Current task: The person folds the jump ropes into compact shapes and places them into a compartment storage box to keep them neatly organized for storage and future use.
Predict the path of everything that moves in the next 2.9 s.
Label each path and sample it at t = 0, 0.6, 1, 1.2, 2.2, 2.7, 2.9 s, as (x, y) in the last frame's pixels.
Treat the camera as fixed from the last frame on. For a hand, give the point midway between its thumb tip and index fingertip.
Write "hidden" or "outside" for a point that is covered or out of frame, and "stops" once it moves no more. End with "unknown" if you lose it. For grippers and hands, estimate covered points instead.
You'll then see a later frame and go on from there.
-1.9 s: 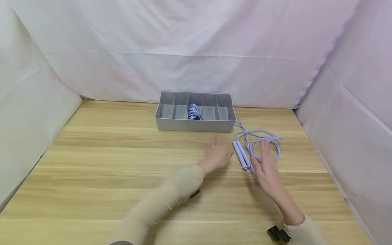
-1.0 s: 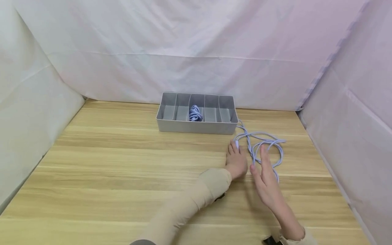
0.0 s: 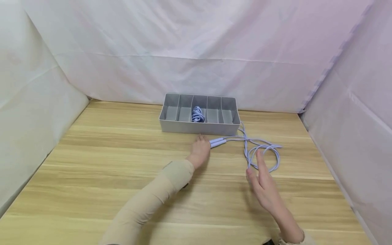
lavender jump rope: (245, 140) (246, 141) (246, 141) (246, 142) (220, 128) (205, 133) (194, 130)
left hand: (206, 140) (213, 151) (210, 150) (209, 149) (208, 150) (198, 158) (191, 156)
right hand: (255, 159) (253, 164) (250, 166) (250, 167) (261, 132) (231, 125) (230, 131)

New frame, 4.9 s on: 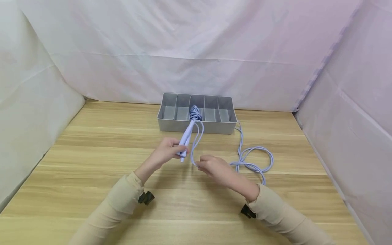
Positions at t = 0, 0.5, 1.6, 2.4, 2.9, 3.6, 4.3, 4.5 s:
lavender jump rope: (189, 133) (197, 142) (206, 150) (202, 144) (198, 137) (200, 138) (180, 121) (172, 118)
left hand: (187, 149) (185, 157) (192, 151) (192, 149) (191, 144) (194, 147) (176, 132) (170, 130)
right hand: (197, 168) (198, 173) (206, 140) (202, 148) (198, 149) (194, 151) (207, 145) (213, 147)

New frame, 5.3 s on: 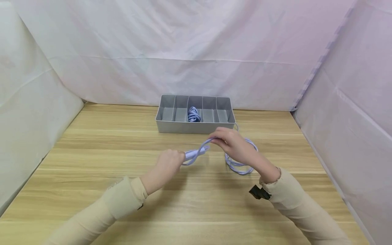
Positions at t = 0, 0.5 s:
lavender jump rope: (196, 154) (208, 165)
left hand: (177, 162) (188, 167)
right hand: (210, 142) (204, 131)

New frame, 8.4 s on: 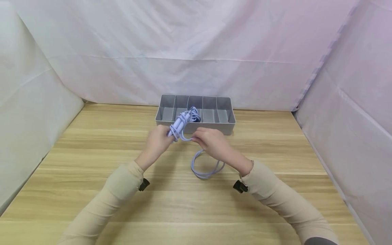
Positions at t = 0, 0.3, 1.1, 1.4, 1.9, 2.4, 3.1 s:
lavender jump rope: (180, 125) (185, 136) (187, 151) (187, 152) (188, 151) (188, 153) (198, 158)
left hand: (174, 136) (179, 145) (180, 158) (185, 161) (189, 159) (188, 159) (186, 171)
right hand: (193, 140) (190, 138) (186, 144) (185, 144) (185, 145) (183, 148) (193, 150)

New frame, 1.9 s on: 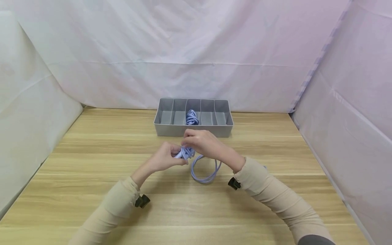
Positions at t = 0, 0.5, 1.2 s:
lavender jump rope: (186, 153) (186, 155) (197, 160)
left hand: (187, 161) (186, 161) (185, 172)
right hand: (184, 147) (181, 150) (191, 152)

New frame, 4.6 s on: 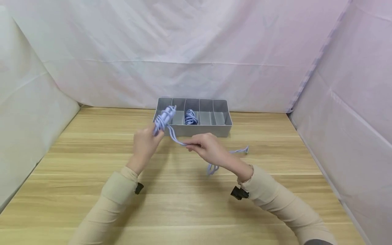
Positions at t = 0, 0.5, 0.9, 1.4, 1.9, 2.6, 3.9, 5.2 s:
lavender jump rope: (164, 120) (186, 152) (199, 172) (204, 170) (194, 146) (178, 131) (183, 149) (197, 160)
left hand: (159, 131) (175, 160) (183, 177) (192, 177) (184, 155) (171, 142) (179, 158) (188, 167)
right hand: (184, 146) (190, 145) (193, 136) (189, 133) unknown

